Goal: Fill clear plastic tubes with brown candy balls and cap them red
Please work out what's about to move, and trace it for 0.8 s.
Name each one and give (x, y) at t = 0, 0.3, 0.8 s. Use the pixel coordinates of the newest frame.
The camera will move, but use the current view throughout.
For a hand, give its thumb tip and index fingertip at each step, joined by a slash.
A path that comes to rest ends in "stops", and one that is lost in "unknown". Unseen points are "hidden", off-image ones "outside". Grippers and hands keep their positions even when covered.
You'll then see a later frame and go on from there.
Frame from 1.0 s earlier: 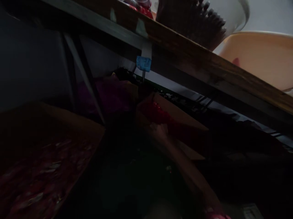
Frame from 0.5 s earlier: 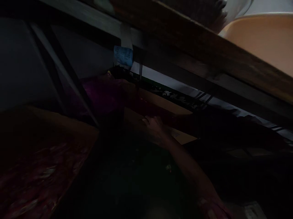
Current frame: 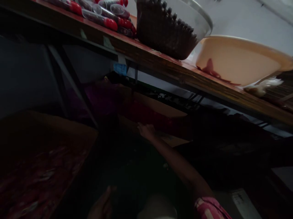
right hand: (139, 127)/(138, 123) (141, 123)/(141, 119) (133, 129)/(133, 119)

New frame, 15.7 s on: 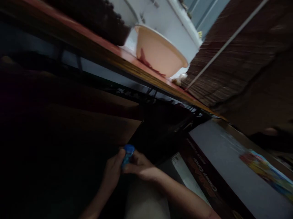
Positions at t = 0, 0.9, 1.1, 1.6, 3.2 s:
left hand: (125, 151)/(127, 160) (131, 153)/(136, 162) (114, 148)/(124, 153) (91, 150)/(111, 139) outside

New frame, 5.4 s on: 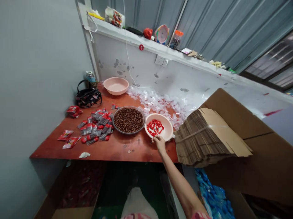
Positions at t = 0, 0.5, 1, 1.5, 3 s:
right hand: (154, 137)/(155, 136) (140, 120)/(139, 121) (133, 131)/(134, 132) (138, 118)/(138, 120) (137, 108)/(137, 105)

